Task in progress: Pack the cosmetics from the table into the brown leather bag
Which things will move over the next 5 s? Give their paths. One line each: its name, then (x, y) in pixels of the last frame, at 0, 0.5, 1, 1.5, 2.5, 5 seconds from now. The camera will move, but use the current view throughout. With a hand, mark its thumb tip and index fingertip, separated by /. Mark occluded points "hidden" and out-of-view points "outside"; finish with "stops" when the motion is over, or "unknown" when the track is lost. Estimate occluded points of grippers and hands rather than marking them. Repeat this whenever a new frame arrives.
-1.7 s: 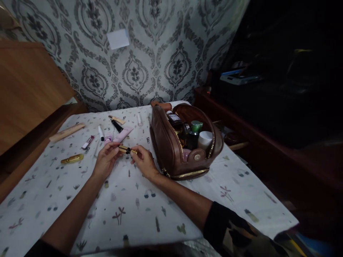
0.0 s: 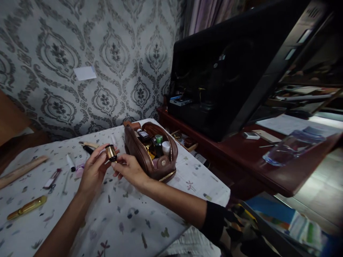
black and gold cosmetic tube: (111, 154) (137, 133) (148, 137) (140, 139) hidden hidden
left hand: (107, 151)/(108, 145) (141, 163)/(143, 154) (135, 160)/(143, 149) (135, 161)/(142, 149) (134, 160)/(141, 149) (135, 162)/(145, 146)
right hand: (108, 163)/(114, 164) (135, 140)/(139, 144) (154, 137)/(153, 140) (149, 139)/(146, 140) (150, 139)/(147, 139) unknown

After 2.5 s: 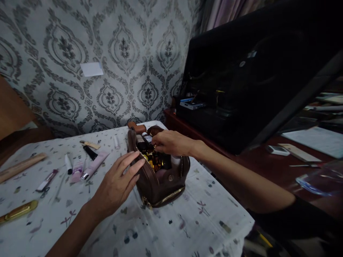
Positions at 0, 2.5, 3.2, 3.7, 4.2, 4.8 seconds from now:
dark pink lip gloss with pale cap: (47, 181) (47, 181) (47, 181) (52, 179) (58, 177) (64, 175)
left hand: (135, 173)/(145, 161) (137, 175)/(150, 158) (108, 168)/(102, 154) (63, 170)/(55, 164) (54, 176)/(52, 173) (65, 180)/(59, 183)

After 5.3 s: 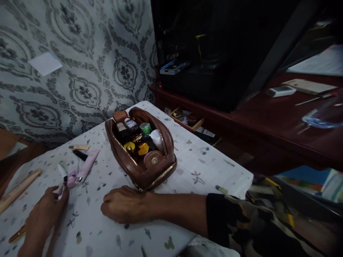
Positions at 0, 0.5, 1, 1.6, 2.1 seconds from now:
dark pink lip gloss with pale cap: (60, 190) (58, 194) (66, 181) (95, 201) (93, 203)
left hand: (67, 190)/(60, 189) (63, 190)/(56, 196) (72, 183)/(73, 184) (93, 190)/(97, 191) (87, 184)/(93, 185)
right hand: (112, 212)/(114, 217) (112, 213)/(114, 215) (103, 215)/(102, 210) (102, 204)/(102, 203) (107, 205)/(104, 202)

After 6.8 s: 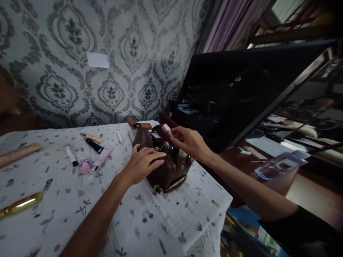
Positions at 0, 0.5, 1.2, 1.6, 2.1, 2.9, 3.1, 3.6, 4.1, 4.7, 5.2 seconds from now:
dark pink lip gloss with pale cap: (168, 131) (159, 129) hidden hidden hidden hidden hidden hidden hidden hidden hidden
gold mascara tube: (21, 204) (21, 204) (21, 204) (21, 204) (21, 204) (21, 204) (21, 204) (21, 204) (29, 202) (47, 221) (112, 176)
left hand: (163, 160)/(166, 155) (163, 160)/(166, 156) (163, 160)/(166, 155) (161, 161)/(164, 156) (161, 164)/(164, 152) (150, 145)/(149, 143) (149, 144)/(148, 142) (145, 147)/(147, 140) (33, 187)/(23, 177) (49, 226)/(53, 209) (114, 181)/(114, 175)
right hand: (170, 136)/(169, 134) (163, 132)/(161, 129) (160, 132)/(159, 132) (150, 137)/(148, 141) (164, 156)/(162, 144) (151, 166)/(153, 162) (150, 164)/(150, 159) (154, 165)/(152, 157) (152, 173)/(145, 169) (113, 206)/(108, 208) (124, 189)/(119, 182)

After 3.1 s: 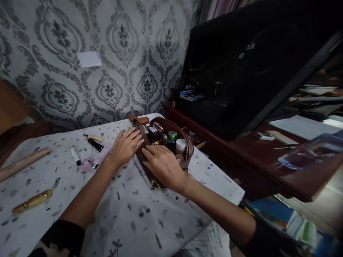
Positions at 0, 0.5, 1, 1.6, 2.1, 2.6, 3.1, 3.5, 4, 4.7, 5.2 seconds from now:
gold mascara tube: (33, 201) (33, 201) (43, 196) (55, 213) (110, 173) (113, 179) (115, 175) (118, 171) (121, 166) (119, 172) (119, 170)
left hand: (142, 140)/(142, 137) (138, 143)/(141, 135) (44, 185)/(37, 176) (55, 217)/(61, 203) (110, 177)/(112, 171) (115, 183)/(112, 179) (122, 167)/(122, 161) (122, 178)/(122, 176) (128, 161)/(120, 153) (119, 163)/(112, 166) (117, 166)/(112, 161)
right hand: (143, 160)/(143, 155) (147, 161)/(146, 152) (139, 170)/(132, 166) (110, 201)/(106, 202) (121, 184)/(115, 178) (122, 184)/(117, 178) (125, 186)/(122, 163) (124, 190)/(123, 168) (119, 172)/(123, 176) (122, 178)/(128, 176) (124, 175)/(128, 173)

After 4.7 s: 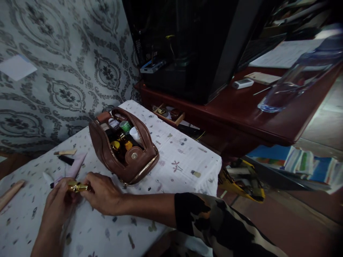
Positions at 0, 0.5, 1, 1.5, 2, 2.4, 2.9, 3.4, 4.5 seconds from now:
gold mascara tube: (78, 187) (76, 185) (76, 187) (76, 186) (76, 187) (93, 165) (118, 134) (112, 142) hidden
left hand: (72, 180)/(74, 182) (67, 185)/(72, 178) unknown
right hand: (80, 194)/(85, 189) (80, 190)/(84, 186) (79, 191)/(79, 184) (73, 194)/(82, 182) (73, 190)/(81, 186) unknown

